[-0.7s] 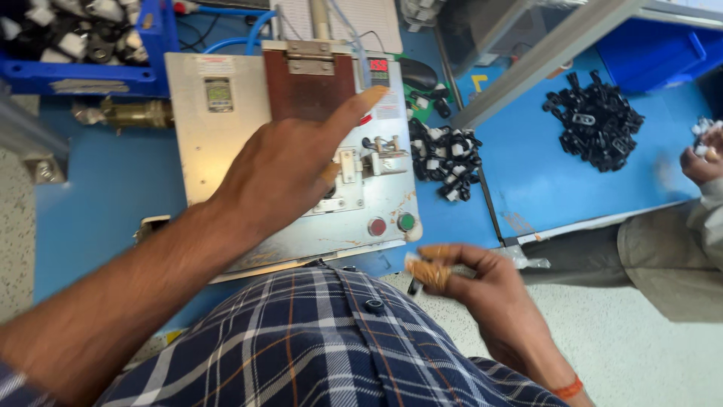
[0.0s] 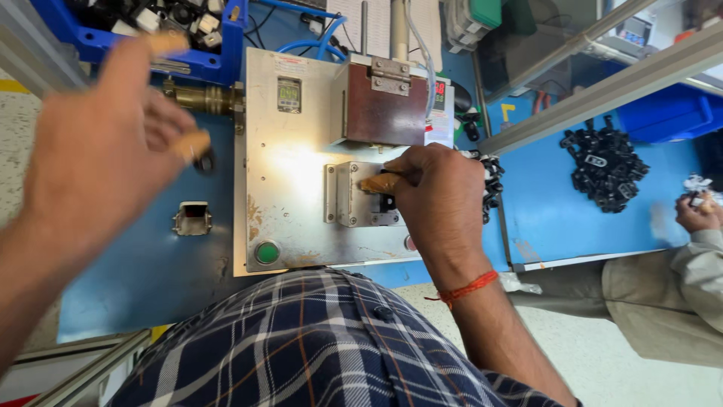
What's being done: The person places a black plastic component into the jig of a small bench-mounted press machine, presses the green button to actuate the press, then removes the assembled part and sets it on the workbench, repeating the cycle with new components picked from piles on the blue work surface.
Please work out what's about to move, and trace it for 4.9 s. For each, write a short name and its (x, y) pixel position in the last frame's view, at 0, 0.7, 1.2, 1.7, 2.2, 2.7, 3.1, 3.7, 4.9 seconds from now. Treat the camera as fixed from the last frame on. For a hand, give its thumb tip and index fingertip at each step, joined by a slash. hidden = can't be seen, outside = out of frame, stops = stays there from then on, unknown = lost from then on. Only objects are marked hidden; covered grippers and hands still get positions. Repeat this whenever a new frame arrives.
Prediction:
left hand: (198, 132)/(167, 48) (273, 244)/(212, 163) (269, 263)/(226, 185) (271, 232)/(205, 148) (288, 168)/(219, 67) (317, 192)/(259, 95) (364, 186)/(322, 81) (390, 182)/(353, 70) (360, 180)/(331, 64)
right hand: (392, 175)/(388, 159) (375, 296)/(410, 243) (395, 206)/(428, 178) (394, 200)/(422, 169) (392, 200)/(423, 171) (399, 293)/(436, 241) (405, 296)/(436, 239) (411, 296)/(437, 239) (481, 203)/(494, 185)

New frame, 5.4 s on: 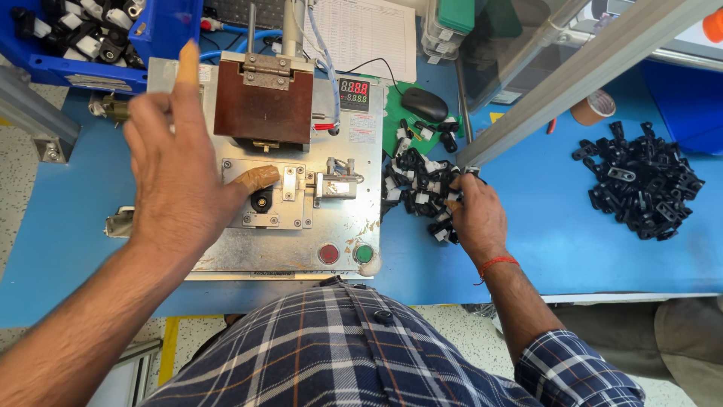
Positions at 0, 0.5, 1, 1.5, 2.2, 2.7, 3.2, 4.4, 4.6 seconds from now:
black and white plastic component: (261, 197) (261, 197) (261, 197) (258, 186) (167, 180) (107, 176) hidden hidden hidden
black and white plastic component: hidden (402, 258) (381, 275) (357, 296) (300, 230) (264, 198) stops
left hand: (254, 183)/(177, 58) (252, 182)/(188, 63) (254, 192)/(180, 64) (264, 200)/(252, 108) (247, 133)/(249, 69) (93, 148)/(64, 78) (76, 81)/outside (280, 185)/(207, 54) (281, 183)/(196, 58)
right hand: (451, 203)/(458, 185) (382, 270)/(395, 246) (361, 315)/(366, 254) (367, 282)/(360, 269) (304, 217)/(315, 203) (251, 175)/(270, 167) (317, 277)/(365, 244) (360, 316)/(372, 248) (349, 304)/(374, 252)

